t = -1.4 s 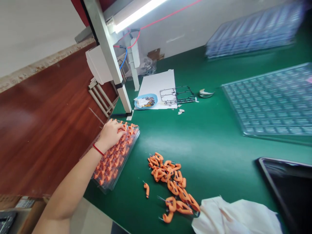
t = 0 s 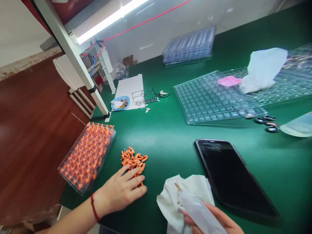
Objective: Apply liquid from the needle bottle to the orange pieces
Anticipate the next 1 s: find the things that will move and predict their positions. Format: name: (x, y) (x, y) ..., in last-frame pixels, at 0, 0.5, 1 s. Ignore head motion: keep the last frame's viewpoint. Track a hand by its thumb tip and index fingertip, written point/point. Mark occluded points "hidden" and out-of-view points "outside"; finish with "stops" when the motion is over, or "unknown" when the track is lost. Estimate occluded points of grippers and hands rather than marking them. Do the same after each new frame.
left hand: (140, 191)/(144, 189) (150, 167)/(146, 155) (141, 175)/(138, 165)

